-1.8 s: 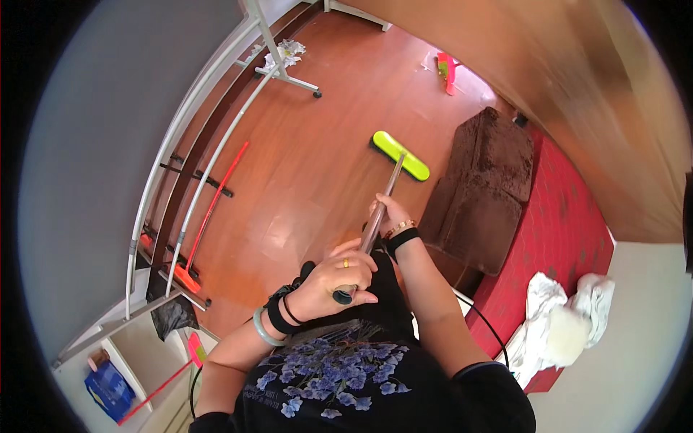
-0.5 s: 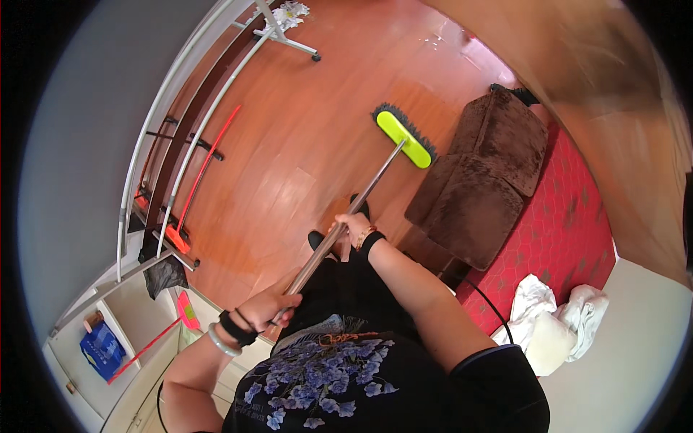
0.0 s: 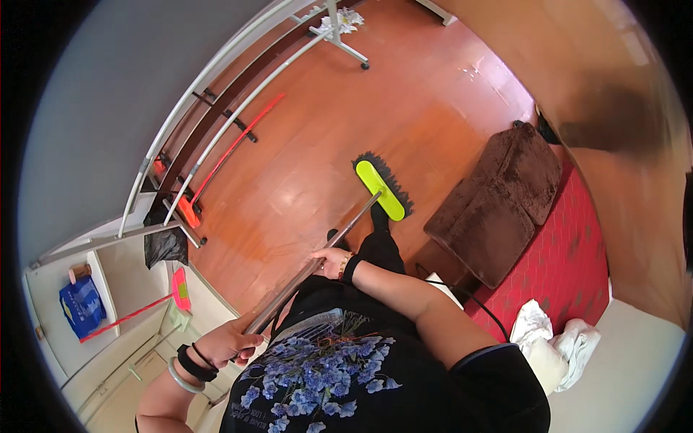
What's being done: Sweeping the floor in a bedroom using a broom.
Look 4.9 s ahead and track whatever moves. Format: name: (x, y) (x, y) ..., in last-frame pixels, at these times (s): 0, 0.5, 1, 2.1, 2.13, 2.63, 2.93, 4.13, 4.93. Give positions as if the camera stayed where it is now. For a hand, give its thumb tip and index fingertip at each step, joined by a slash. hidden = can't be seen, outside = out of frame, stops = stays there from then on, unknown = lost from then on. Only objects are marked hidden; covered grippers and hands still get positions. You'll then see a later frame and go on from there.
lime green mop with metal handle: (338, 236) (350, 195) (394, 125) (276, 197) (275, 197) (285, 168) (328, 113) (239, 167) (247, 199)
left hand: (264, 343)/(271, 327) (279, 302)/(286, 289) (370, 174)/(371, 171) (210, 305)/(218, 284) (209, 305)/(216, 284) (211, 254)/(223, 238) (269, 168)/(278, 158) (175, 255)/(184, 242) (191, 278)/(191, 276)
right hand: (310, 255)/(307, 256) (334, 211)/(334, 213) (385, 138)/(385, 139) (258, 240)/(258, 243) (259, 237)/(259, 239) (285, 188)/(288, 188) (334, 129)/(335, 131) (243, 197)/(247, 203) (268, 127)/(270, 128)

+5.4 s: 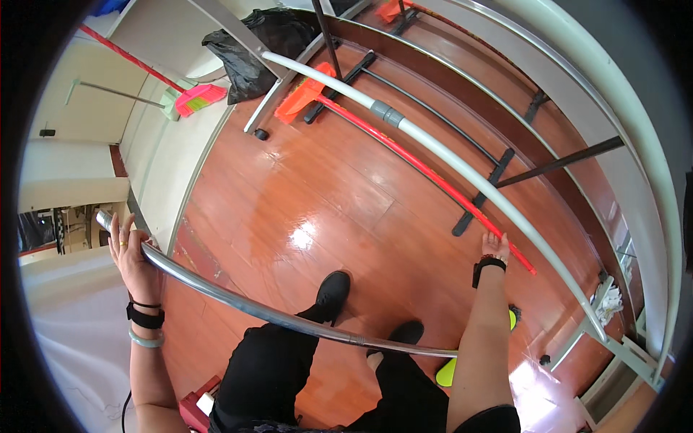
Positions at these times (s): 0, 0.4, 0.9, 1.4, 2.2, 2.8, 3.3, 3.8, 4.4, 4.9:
lime green mop with metal handle: (316, 330) (311, 342) outside hidden (119, 405) (111, 420) outside outside outside outside
orange floor brush with red handle: (431, 175) (421, 185) (421, 250) (351, 162) outside outside stops
left hand: (143, 243)/(142, 242) (132, 263)/(135, 263) (71, 331)/(68, 329) unknown
right hand: (505, 232)/(500, 232) (497, 249)/(487, 247) (508, 301)/(499, 299) (474, 80)/(472, 101) outside (322, 344)/(314, 343) (393, 426)/(375, 419) (296, 432)/(290, 428) (424, 411)/(417, 411) (423, 419)/(415, 416)

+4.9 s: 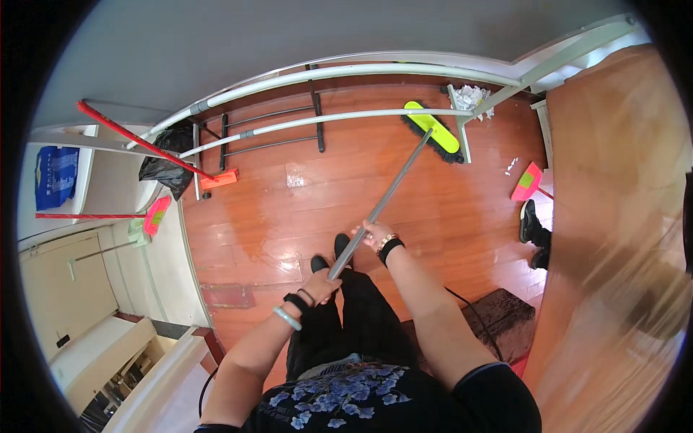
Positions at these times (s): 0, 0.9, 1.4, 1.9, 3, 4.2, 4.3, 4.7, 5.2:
lime green mop with metal handle: (386, 198) (360, 287) (407, 250) (451, 187) (400, 261) (389, 219) (391, 231) (400, 279) (400, 309)
left hand: (342, 282)/(337, 284) (348, 406)/(344, 405) (411, 357)/(405, 360) (475, 269)/(470, 271) (437, 374)/(429, 370) (417, 300)/(410, 297) (420, 313)/(414, 311) (438, 376)/(433, 374) (438, 416)/(426, 410)
right hand: (365, 221)/(362, 224) (342, 339)/(341, 342) (394, 285)/(392, 289) (446, 219)/(446, 218) (413, 334)/(412, 333) (392, 264)/(395, 265) (395, 279)/(399, 279) (413, 348)/(416, 347) (404, 350)/(405, 348)

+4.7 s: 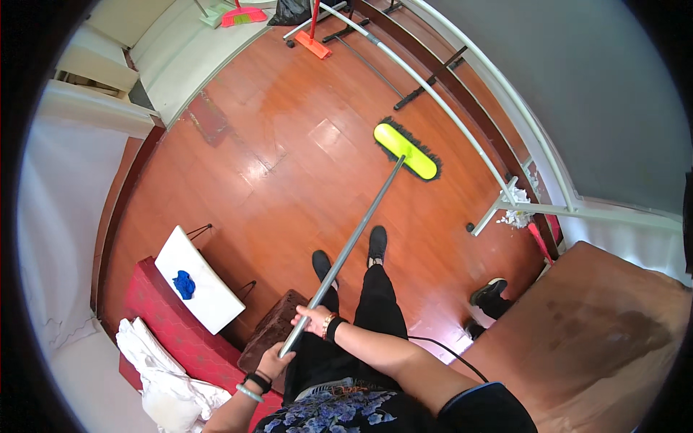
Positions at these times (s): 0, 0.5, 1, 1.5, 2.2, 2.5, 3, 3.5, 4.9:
lime green mop with metal handle: (354, 238) (329, 259) (395, 227) (436, 204) (283, 213) (218, 233) (205, 224) (215, 206) (211, 161)
left hand: (294, 356)/(290, 350) (257, 393)/(252, 375) (328, 328)/(329, 305) (382, 269)/(382, 251) (201, 314)/(202, 290) (143, 342)/(139, 318) (131, 316)/(131, 295) (142, 268)/(148, 244) (99, 168)/(110, 151)
right hand: (298, 307)/(300, 311) (290, 299)/(291, 301) (373, 240)/(370, 243) (424, 206)/(421, 207) (267, 226)/(266, 227) (203, 252)/(204, 254) (206, 234)/(207, 233) (237, 197)/(240, 197) (204, 161)/(206, 163)

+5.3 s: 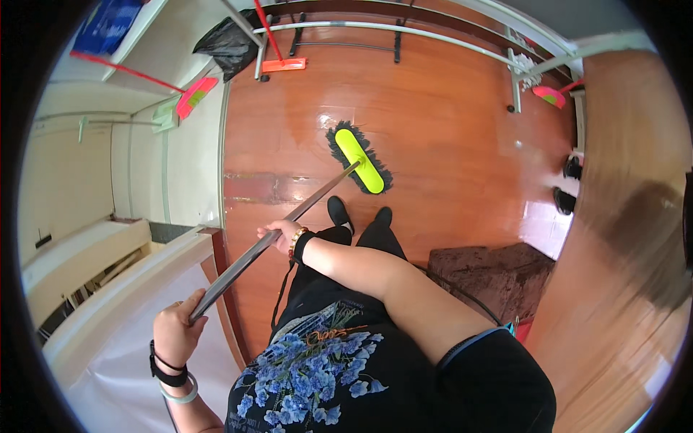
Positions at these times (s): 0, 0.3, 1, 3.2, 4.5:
lime green mop with metal handle: (298, 212) (314, 205) (452, 201) (306, 220) (287, 237)
left hand: (200, 324)/(197, 295) (211, 313)/(211, 283) (390, 238)/(406, 218) (188, 267)/(200, 245) (166, 234)/(188, 223)
right hand: (268, 224)/(268, 224) (278, 215)/(280, 214) (431, 189)/(430, 190) (283, 211)/(284, 211) (269, 220)/(268, 219)

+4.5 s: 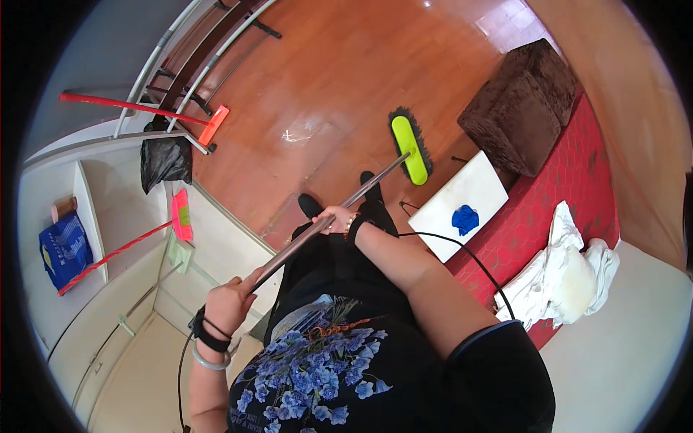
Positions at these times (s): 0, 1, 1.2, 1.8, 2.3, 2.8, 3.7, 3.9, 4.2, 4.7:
lime green mop with metal handle: (346, 204) (299, 172) (293, 136) (232, 93) (204, 146) (180, 169) (215, 103) (205, 105) (211, 113) (190, 175)
right hand: (322, 213)/(321, 214) (282, 185)/(282, 189) (298, 142)/(298, 144) (240, 115)/(241, 116) (217, 179)/(218, 182) (194, 189)/(195, 190) (229, 117)/(230, 116) (216, 125)/(218, 123) (220, 139)/(221, 137) (201, 202)/(204, 202)

